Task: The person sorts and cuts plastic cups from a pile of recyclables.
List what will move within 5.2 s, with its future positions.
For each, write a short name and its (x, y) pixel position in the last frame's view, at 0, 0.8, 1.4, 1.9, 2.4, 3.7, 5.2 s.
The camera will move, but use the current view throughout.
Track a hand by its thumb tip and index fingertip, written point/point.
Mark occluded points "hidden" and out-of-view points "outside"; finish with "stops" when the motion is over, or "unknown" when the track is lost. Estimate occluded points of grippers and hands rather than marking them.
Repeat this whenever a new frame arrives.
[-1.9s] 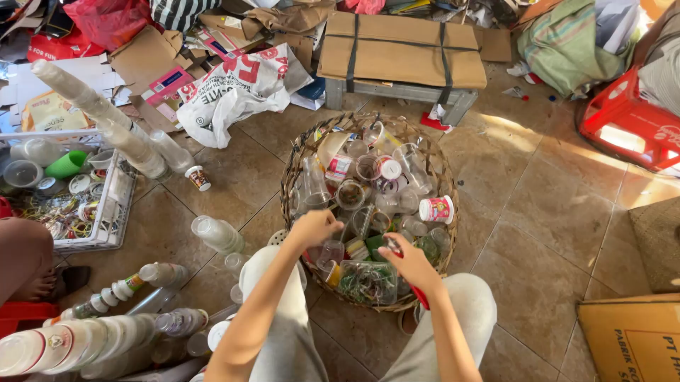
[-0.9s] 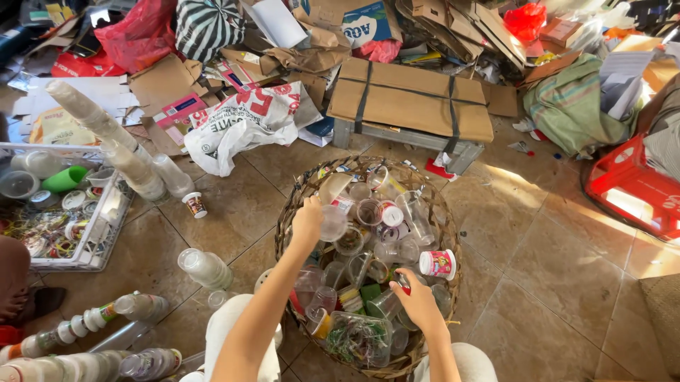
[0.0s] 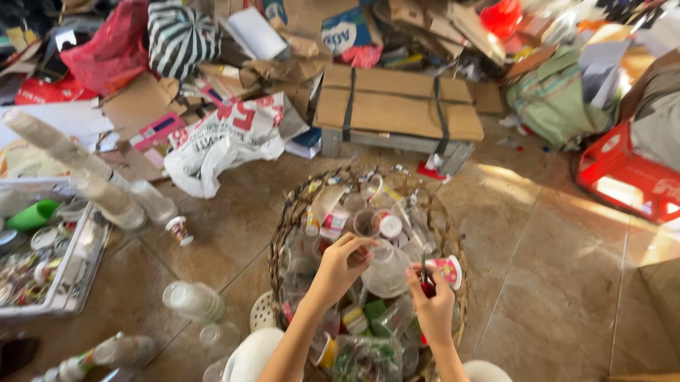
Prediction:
tall clear plastic cup: (386, 272) (375, 274) (368, 282) (364, 282) (370, 268) (371, 242) (337, 230)
red-handled cutter knife: (426, 289) (410, 280) (404, 276) (404, 278) (410, 280) (412, 300) (390, 283)
left hand: (371, 255)/(379, 241) (360, 255)/(361, 249) (372, 268)/(371, 258) (362, 263)/(360, 260) (353, 257)/(353, 250) (351, 247)/(345, 242) (329, 232)/(356, 234)
right hand: (410, 273)/(411, 270) (390, 266)/(393, 262) (384, 269)/(388, 264) (382, 274)/(388, 266) (388, 267)/(395, 257) (390, 269)/(397, 260) (385, 278)/(393, 260)

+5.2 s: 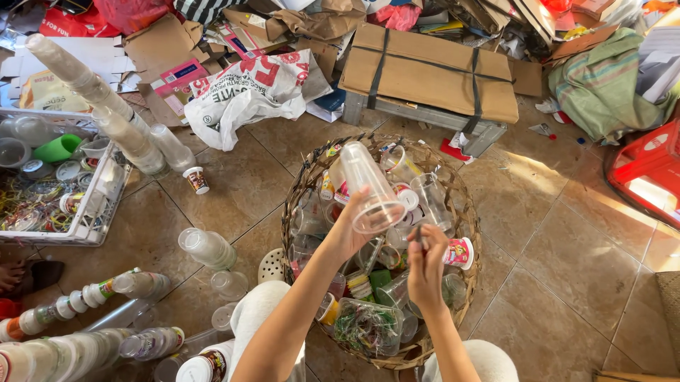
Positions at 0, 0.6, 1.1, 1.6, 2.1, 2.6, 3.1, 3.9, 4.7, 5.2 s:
tall clear plastic cup: (369, 189) (371, 200) (371, 194) (371, 198) (375, 212) (380, 196) (378, 190) (366, 197) (367, 193) (369, 192)
red-handled cutter knife: (419, 248) (398, 266) (404, 262) (414, 257) (418, 259) (407, 265) (402, 266) (417, 262) (403, 263) (405, 259)
left hand: (361, 190)/(386, 195) (353, 190)/(385, 195) (362, 193)/(397, 200) (370, 202)/(389, 201) (356, 195)/(381, 202) (370, 200)/(400, 205) (371, 205)/(395, 193) (366, 200)/(390, 204) (357, 201)/(386, 198) (368, 200)/(373, 193)
right hand: (414, 243)/(424, 226) (380, 255)/(384, 249) (388, 250)/(394, 248) (400, 244)/(403, 241) (400, 246)/(407, 248) (386, 255)/(388, 246) (383, 254)/(383, 245) (396, 240)/(400, 238) (381, 254)/(384, 246) (386, 247)/(387, 238)

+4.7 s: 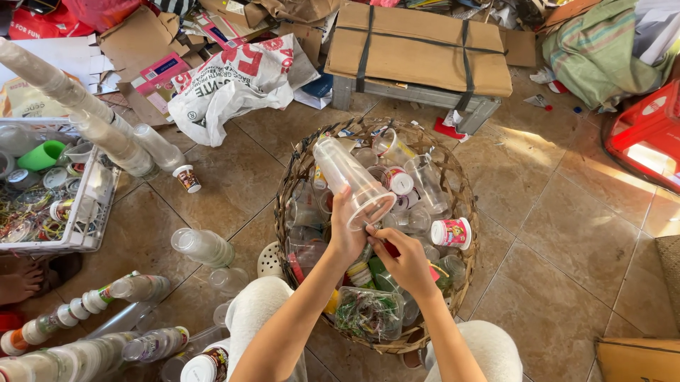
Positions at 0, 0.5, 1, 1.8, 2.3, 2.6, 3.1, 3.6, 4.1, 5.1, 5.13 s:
tall clear plastic cup: (354, 181) (356, 180) (361, 184) (359, 193) (308, 184) (318, 187) (330, 187) (335, 179) (333, 167) (374, 170) (372, 168)
red-handled cutter knife: (394, 249) (396, 246) (399, 247) (424, 258) (432, 294) (429, 303) (445, 309) (444, 309) (423, 271) (424, 246) (423, 249)
left hand: (344, 190)/(374, 185) (354, 188)/(361, 181) (356, 185)/(384, 187) (353, 186)/(377, 194) (311, 177)/(319, 180) (320, 179)/(328, 185) (331, 180)/(338, 184) (342, 181)/(341, 179) (366, 190)/(320, 166) (384, 199)/(375, 170) (384, 199)/(373, 167)
right hand: (372, 242)/(374, 234) (376, 235)/(377, 226) (380, 236)/(381, 229) (392, 233)/(391, 227) (370, 292)/(368, 287) (374, 301)/(367, 296) (394, 331)/(405, 312) (402, 338)/(405, 320) (392, 257)/(419, 253) (413, 237)/(420, 224) (411, 239)/(419, 226)

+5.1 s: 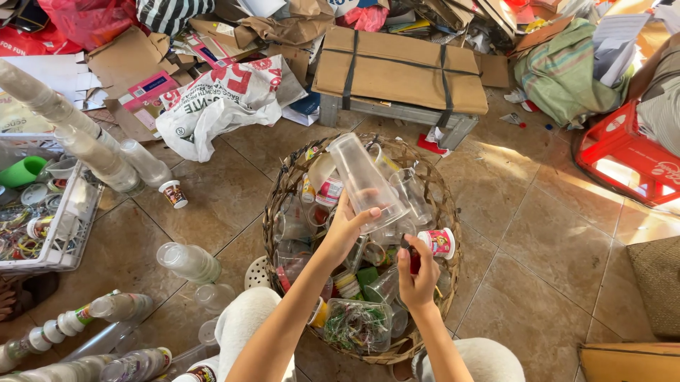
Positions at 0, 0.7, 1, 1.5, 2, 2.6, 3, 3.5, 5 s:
tall clear plastic cup: (364, 181) (372, 185) (364, 188) (358, 202) (378, 211) (379, 216) (374, 218) (368, 223) (369, 197)
red-handled cutter knife: (414, 260) (411, 266) (417, 263) (395, 270) (403, 265) (409, 269) (407, 267) (403, 272) (400, 264)
left hand: (376, 212)/(365, 181) (389, 224)/(351, 172) (380, 217)/(347, 177) (373, 209)/(368, 199) (383, 219)/(404, 225) (390, 229)/(398, 223) (385, 228)/(395, 225) (380, 230)/(387, 228) (370, 214)/(380, 189)
right hand: (403, 250)/(410, 237) (399, 253)/(406, 240) (407, 250)/(413, 238) (381, 260)/(385, 248) (376, 258)/(381, 252) (384, 255)/(391, 253) (389, 248)/(394, 246) (375, 260)/(382, 258) (386, 256)/(387, 247)

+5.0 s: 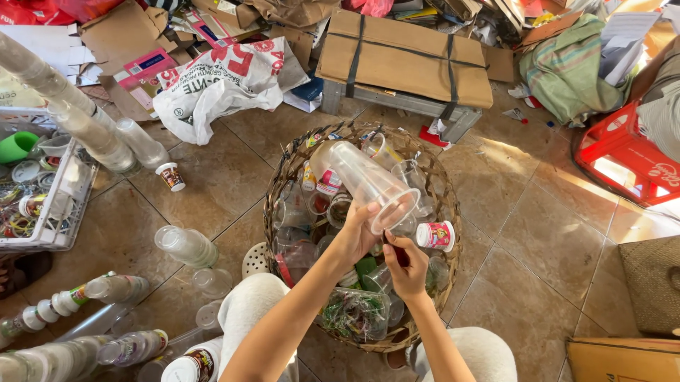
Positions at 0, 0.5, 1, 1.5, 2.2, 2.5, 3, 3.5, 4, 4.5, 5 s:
tall clear plastic cup: (373, 186) (366, 190) (355, 201) (353, 203) (359, 203) (358, 208) (337, 201) (315, 187) (323, 191) (344, 201) (359, 204)
red-handled cutter knife: (401, 255) (401, 254) (394, 262) (392, 261) (402, 256) (401, 259) (425, 247) (419, 304) (423, 300) (404, 250) (420, 261)
left hand: (374, 203)/(384, 179) (368, 206)/(388, 188) (341, 189)/(373, 198) (340, 192)/(374, 201) (348, 193)/(378, 203) (350, 194)/(368, 202) (330, 185)/(347, 193) (309, 174)/(330, 183) (314, 176)/(341, 189) (333, 184)/(359, 193) (345, 187)/(369, 197)
right hand: (387, 246)/(388, 237) (386, 242)/(388, 232) (371, 249)/(371, 239) (374, 248)/(375, 238) (385, 242)/(388, 234) (382, 247)/(386, 241) (408, 238)/(409, 228) (370, 318)/(370, 306) (369, 309)/(380, 297) (391, 243)/(396, 220) (385, 245)/(390, 239)

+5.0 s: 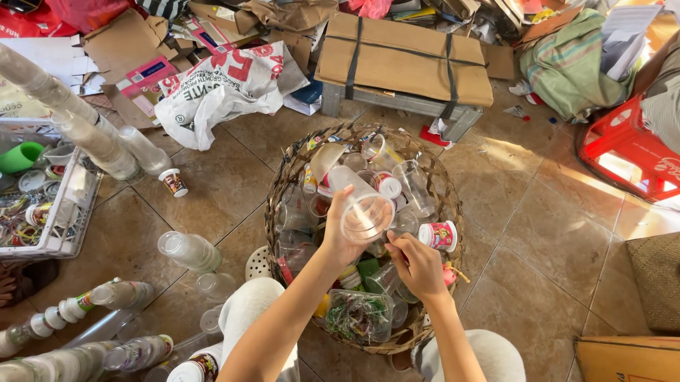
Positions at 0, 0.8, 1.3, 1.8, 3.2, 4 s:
tall clear plastic cup: (360, 205) (356, 198) (361, 204) (365, 221) (385, 201) (377, 191)
left hand: (346, 188)/(370, 198) (348, 189)/(377, 197) (355, 192)/(380, 202) (348, 203)/(379, 211) (397, 222)/(380, 187) (394, 214)/(364, 181)
right hand: (387, 245)/(392, 239) (383, 247)/(386, 242) (396, 238)/(399, 235) (406, 237)/(412, 239) (420, 240)/(426, 238) (398, 244)/(410, 249)

